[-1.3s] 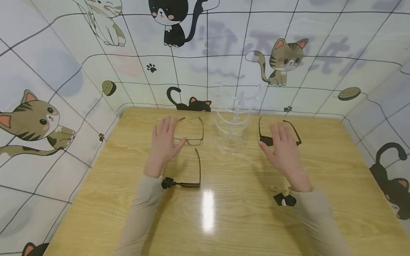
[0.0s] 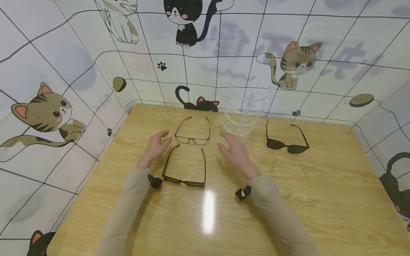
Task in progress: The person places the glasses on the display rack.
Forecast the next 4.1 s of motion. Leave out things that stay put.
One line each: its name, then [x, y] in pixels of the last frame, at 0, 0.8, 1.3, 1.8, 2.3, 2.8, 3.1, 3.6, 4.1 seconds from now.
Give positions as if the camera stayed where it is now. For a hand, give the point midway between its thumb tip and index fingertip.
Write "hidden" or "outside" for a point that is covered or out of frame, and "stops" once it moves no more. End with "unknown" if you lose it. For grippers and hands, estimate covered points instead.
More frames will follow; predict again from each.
gray-framed glasses with brown temples: [192, 139] [192, 138] [192, 138] [191, 137] [188, 135] [189, 140] [192, 144] [201, 153] [213, 163]
left hand: [172, 134] [175, 131] [178, 130] [177, 131] [173, 129] [174, 132] [177, 136] [184, 145] [195, 155]
right hand: [222, 138] [213, 135] [212, 137] [210, 136] [209, 132] [211, 135] [216, 138] [225, 148] [236, 160]

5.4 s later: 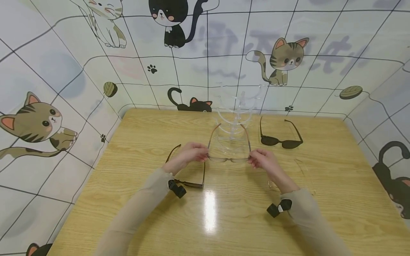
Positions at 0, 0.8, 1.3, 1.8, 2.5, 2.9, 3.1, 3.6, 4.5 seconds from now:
gray-framed glasses with brown temples: [228, 159] [231, 143] [232, 135] stops
left hand: [211, 150] [215, 137] [216, 131] [217, 129] [217, 130] [217, 130] [217, 129] [210, 129] [189, 135]
right hand: [251, 155] [253, 139] [252, 132] [253, 130] [252, 130] [252, 131] [253, 130] [256, 132] [241, 142]

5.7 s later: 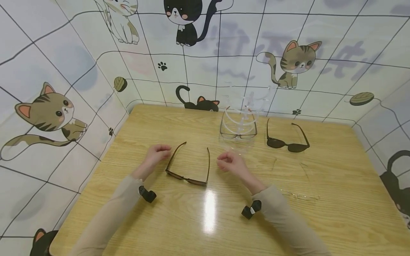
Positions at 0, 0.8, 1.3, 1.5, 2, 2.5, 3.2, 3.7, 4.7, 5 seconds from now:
brown sunglasses: [186, 178] [186, 178] [186, 178] [186, 178] [187, 177] [193, 176] [205, 172] [216, 167] [229, 154] [233, 149]
left hand: [173, 150] [174, 156] [173, 156] [174, 157] [174, 155] [180, 153] [190, 149] [200, 143] [212, 131] [216, 127]
right hand: [220, 160] [212, 168] [211, 170] [211, 170] [212, 168] [218, 167] [231, 162] [242, 158] [256, 145] [259, 139]

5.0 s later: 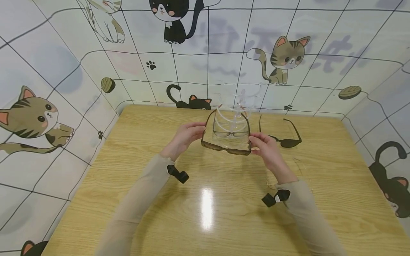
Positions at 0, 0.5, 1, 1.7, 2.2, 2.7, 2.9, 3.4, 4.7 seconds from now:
brown sunglasses: [226, 149] [231, 139] [235, 130] [235, 123] stops
left hand: [208, 126] [213, 119] [216, 112] [217, 108] [217, 109] [217, 108] [217, 108] [215, 110] [217, 114]
right hand: [252, 136] [256, 127] [259, 118] [259, 113] stops

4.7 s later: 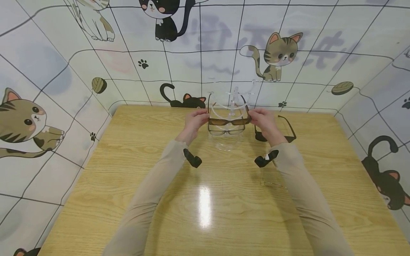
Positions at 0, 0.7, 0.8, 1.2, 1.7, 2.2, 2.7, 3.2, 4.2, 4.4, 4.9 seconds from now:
thin gold-framed glasses: [277, 185] [277, 185] [277, 185] [277, 185] [277, 185] [277, 185] [277, 185] [277, 185] [277, 185] [295, 184] [293, 184]
left hand: [211, 112] [207, 114] [206, 115] [206, 121] [211, 131] [220, 144] [236, 156] [251, 165] [266, 171] stops
right hand: [252, 111] [257, 115] [258, 116] [262, 122] [267, 132] [274, 144] [284, 156] [297, 166] [314, 174] [313, 175] [310, 177]

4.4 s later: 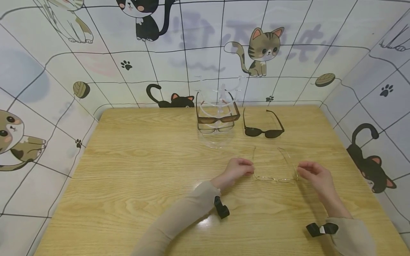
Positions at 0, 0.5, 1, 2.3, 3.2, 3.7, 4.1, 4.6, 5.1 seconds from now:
thin gold-framed glasses: [275, 179] [275, 179] [274, 178] [254, 159] [234, 151] [223, 144] [219, 131] [216, 118] [216, 106]
left hand: [257, 167] [258, 168] [258, 166] [240, 146] [223, 137] [211, 131] [205, 120] [201, 106] [201, 99]
right hand: [300, 167] [299, 169] [298, 168] [284, 149] [269, 137] [257, 129] [250, 117] [245, 104] [243, 97]

